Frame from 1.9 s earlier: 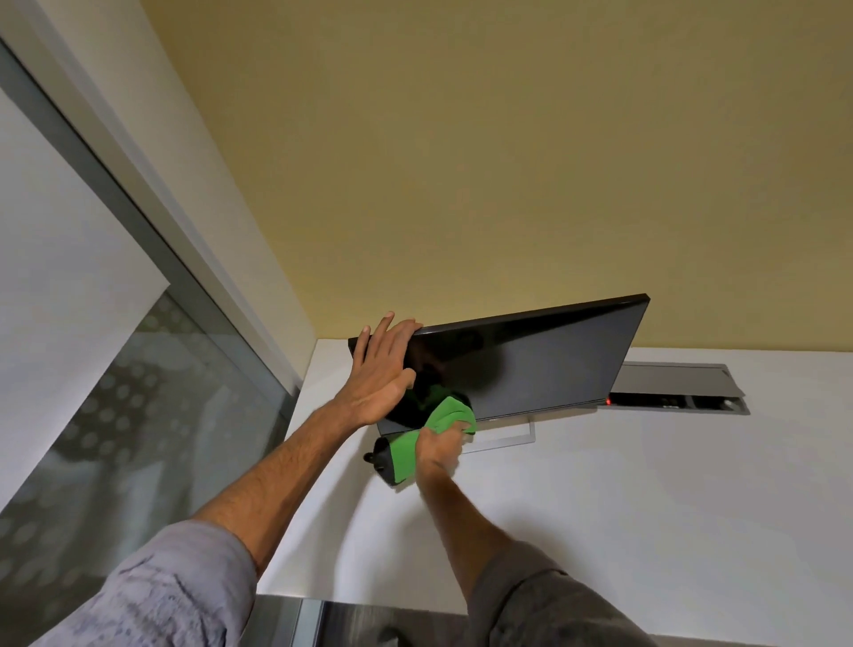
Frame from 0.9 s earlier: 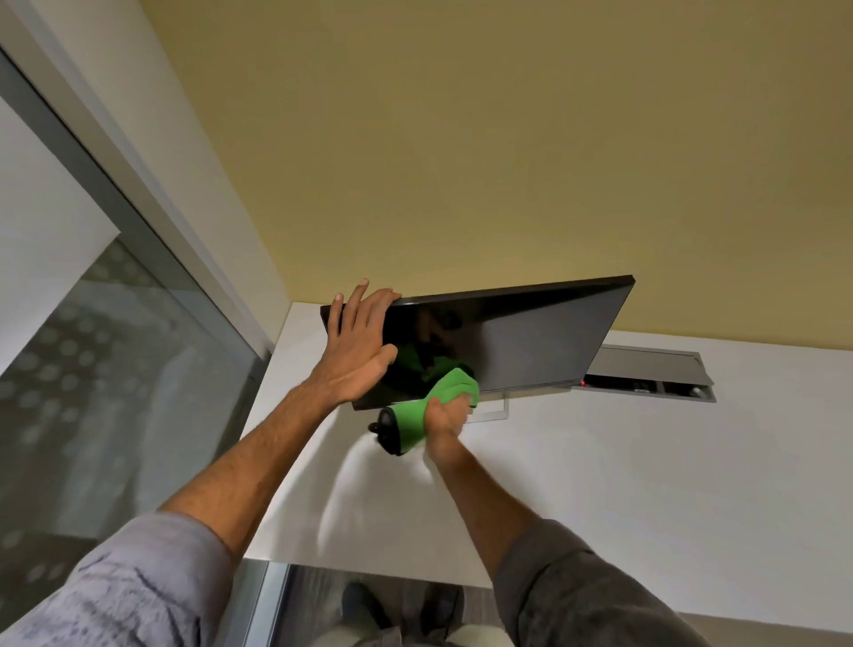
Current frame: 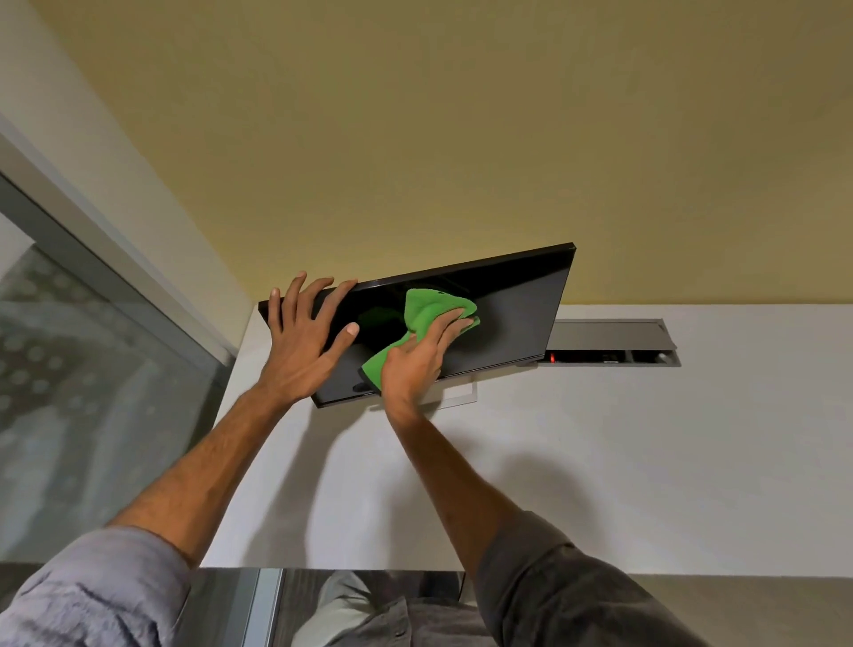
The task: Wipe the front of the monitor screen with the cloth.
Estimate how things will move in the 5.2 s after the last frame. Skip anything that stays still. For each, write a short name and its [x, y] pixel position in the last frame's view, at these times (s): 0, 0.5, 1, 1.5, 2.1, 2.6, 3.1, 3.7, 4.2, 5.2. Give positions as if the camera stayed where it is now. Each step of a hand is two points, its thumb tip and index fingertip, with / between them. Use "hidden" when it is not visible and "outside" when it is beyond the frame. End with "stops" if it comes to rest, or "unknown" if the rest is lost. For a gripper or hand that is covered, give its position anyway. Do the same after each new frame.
green cleaning cloth: [421, 331] [444, 364] [466, 307] [455, 372] [454, 303] [439, 378] [406, 315] [518, 285] [554, 275] [542, 278]
left hand: [351, 322]/[346, 282] [352, 326]/[347, 284] [350, 329]/[346, 283] [355, 344]/[346, 287] [350, 347]/[346, 282] [346, 353]/[347, 287] [354, 344]/[344, 285] [343, 348]/[349, 281] [348, 351]/[352, 284] [340, 356]/[350, 285]
right hand: [414, 343]/[456, 316] [448, 362]/[489, 353] [452, 333]/[502, 296] [457, 366]/[491, 369] [437, 339]/[475, 284] [438, 375]/[481, 359] [409, 345]/[378, 286] [515, 307]/[491, 249] [551, 310]/[572, 247] [545, 312]/[569, 245]

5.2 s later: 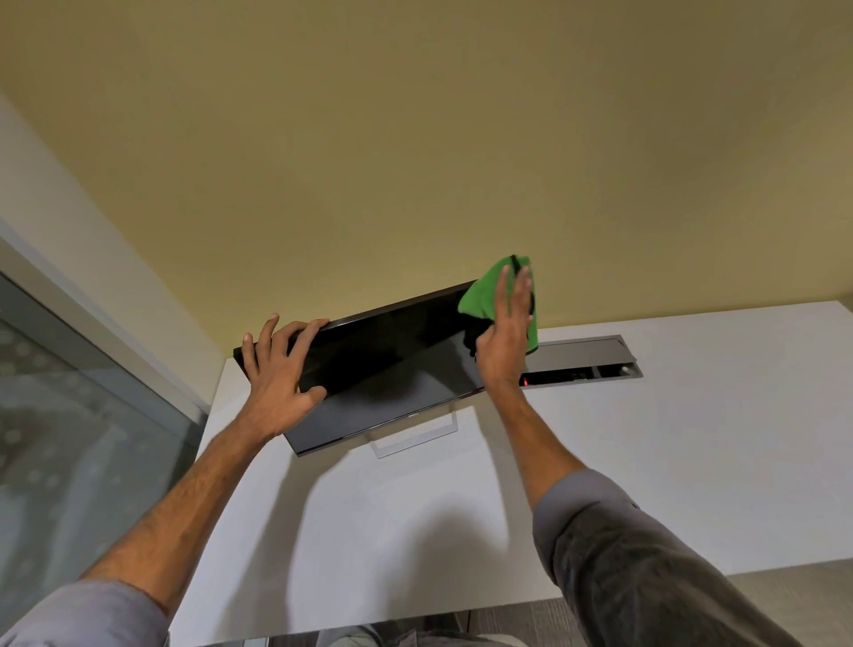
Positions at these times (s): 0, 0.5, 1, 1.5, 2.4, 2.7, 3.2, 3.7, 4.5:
green cleaning cloth: [501, 303] [381, 355] [444, 351] [453, 340] [461, 393] [456, 366] [471, 340] [475, 344] [494, 317]
left hand: [317, 395]/[322, 325] [330, 388]/[316, 324] [317, 397]/[316, 326] [317, 398]/[314, 328] [328, 391]/[319, 327] [325, 395]/[318, 328] [327, 392]/[320, 326] [362, 384]/[355, 317] [398, 361]/[402, 299]
right hand: [508, 335]/[521, 272] [396, 390]/[364, 331] [454, 385]/[436, 326] [458, 371]/[469, 315] [468, 403]/[495, 371] [458, 373]/[495, 340] [467, 367]/[501, 323] [471, 355]/[514, 322] [493, 350]/[521, 301]

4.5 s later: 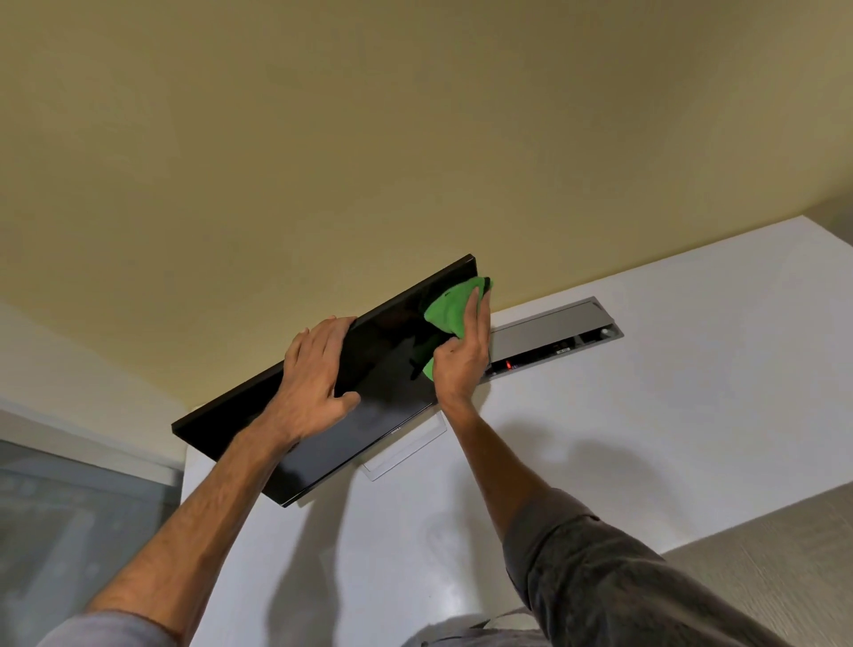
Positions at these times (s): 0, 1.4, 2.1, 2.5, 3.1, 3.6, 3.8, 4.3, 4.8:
green cleaning cloth: [454, 317] [482, 377] [442, 415] [433, 419] [401, 498] [417, 428] [387, 448] [333, 489] [267, 579]
left hand: [357, 394]/[349, 322] [356, 401]/[350, 321] [361, 403]/[350, 324] [361, 406]/[352, 325] [343, 403]/[338, 326] [221, 433]/[226, 387] [218, 436]/[220, 388] [219, 439]/[215, 389] [226, 445]/[212, 391]
right hand: [461, 352]/[480, 295] [483, 375]/[494, 341] [454, 414]/[479, 388] [440, 412]/[458, 396] [416, 466]/[416, 461] [424, 418]/[449, 398] [392, 436]/[420, 420] [333, 481]/[363, 459] [263, 567]/[258, 541]

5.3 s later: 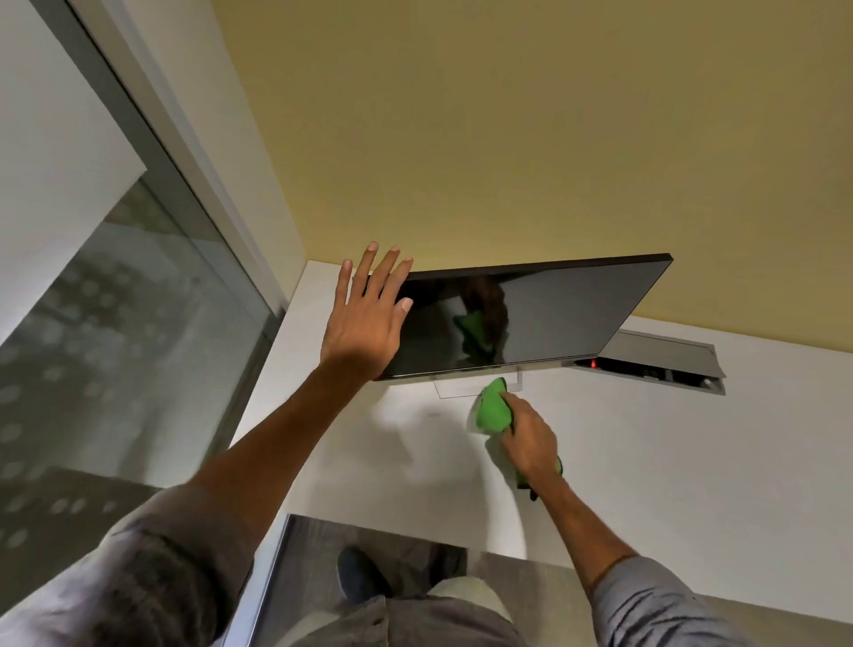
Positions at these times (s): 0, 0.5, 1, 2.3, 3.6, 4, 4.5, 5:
green cleaning cloth: [504, 420] [553, 394] [557, 389] [501, 427] [500, 412] [449, 413] [470, 412] [547, 471]
left hand: [405, 297]/[401, 258] [415, 296]/[396, 254] [417, 299]/[397, 253] [427, 305]/[400, 253] [423, 310]/[397, 257] [418, 310]/[396, 256] [421, 309]/[398, 256] [429, 310]/[401, 265]
right hand: [511, 435]/[510, 399] [539, 395]/[538, 371] [539, 387]/[533, 364] [494, 439]/[472, 408] [478, 426]/[476, 389] [449, 438]/[428, 404] [461, 429]/[437, 396] [555, 490]/[521, 452]

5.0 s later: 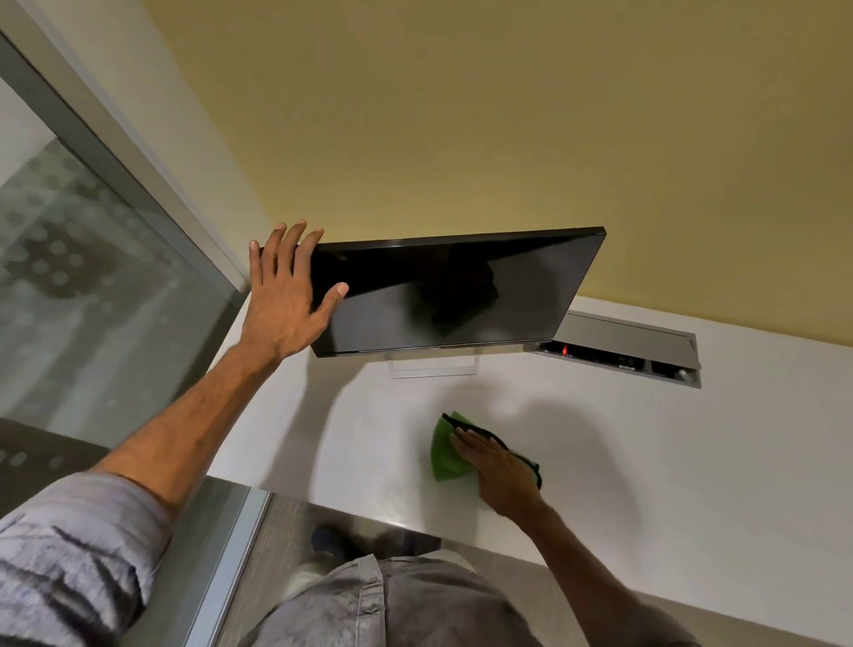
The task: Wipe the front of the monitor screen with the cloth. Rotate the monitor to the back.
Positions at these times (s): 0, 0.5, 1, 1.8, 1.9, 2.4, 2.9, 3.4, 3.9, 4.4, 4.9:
green cleaning cloth: [478, 455] [516, 488] [509, 501] stops
left hand: [338, 282]/[312, 235] [339, 283]/[311, 237] [335, 279]/[314, 235] [337, 273]/[325, 237] [337, 276]/[325, 239] [334, 280]/[324, 248] [334, 325]/[318, 282] [358, 362]/[320, 314] [391, 389]/[339, 338] [370, 356]/[356, 363] [392, 250]/[451, 228]
right hand: [491, 475]/[457, 434] [484, 526]/[483, 482] [502, 403]/[499, 379] [521, 264]/[537, 234] [527, 263]/[538, 236] [538, 257]/[561, 227] [530, 229]/[547, 205] [493, 216]/[518, 188] [479, 213]/[493, 176] [468, 221]/[480, 185] [389, 345]/[385, 303]

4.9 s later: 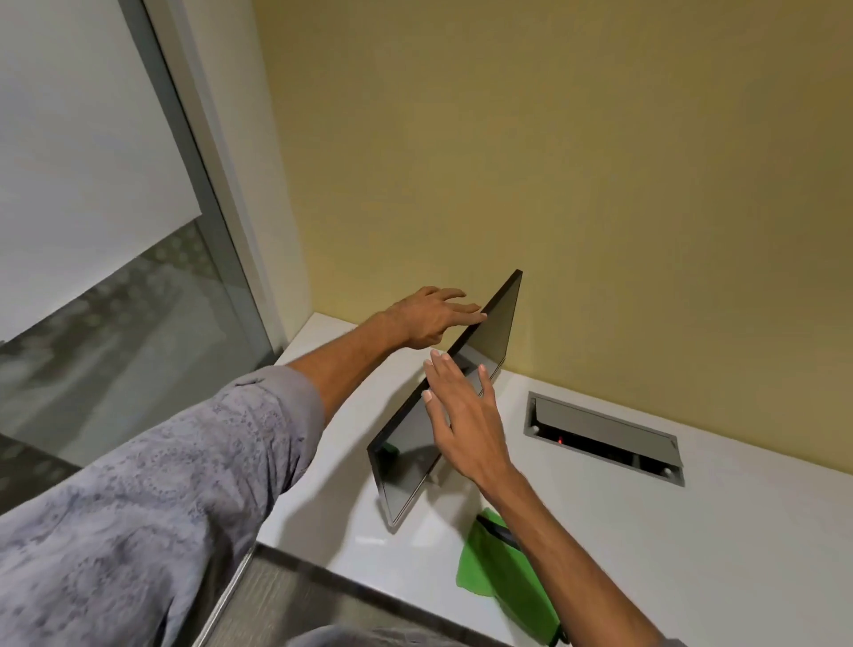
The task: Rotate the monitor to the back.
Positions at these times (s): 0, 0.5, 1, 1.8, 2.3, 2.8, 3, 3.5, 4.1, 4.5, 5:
black Dell monitor: [446, 394] [446, 394] [436, 386] [444, 385] [432, 386] [424, 377] [422, 374] [425, 367] [437, 365] [441, 366] [450, 372]
left hand: [436, 324]/[482, 313] [423, 336]/[485, 321] [419, 329]/[472, 324] [404, 333]/[461, 304] [395, 334]/[444, 299] [384, 327]/[424, 297] [378, 330]/[413, 302] [378, 310]/[397, 279] [370, 325]/[387, 295] [354, 351]/[380, 311] [361, 363]/[376, 327]
right hand: [433, 392]/[432, 360] [417, 387]/[423, 373] [417, 394]/[424, 379] [435, 408]/[457, 360] [448, 425]/[458, 365] [501, 427]/[476, 360] [513, 415]/[487, 355] [478, 409]/[521, 379] [509, 382]/[537, 352] [519, 365]/[537, 335] [523, 357]/[534, 324]

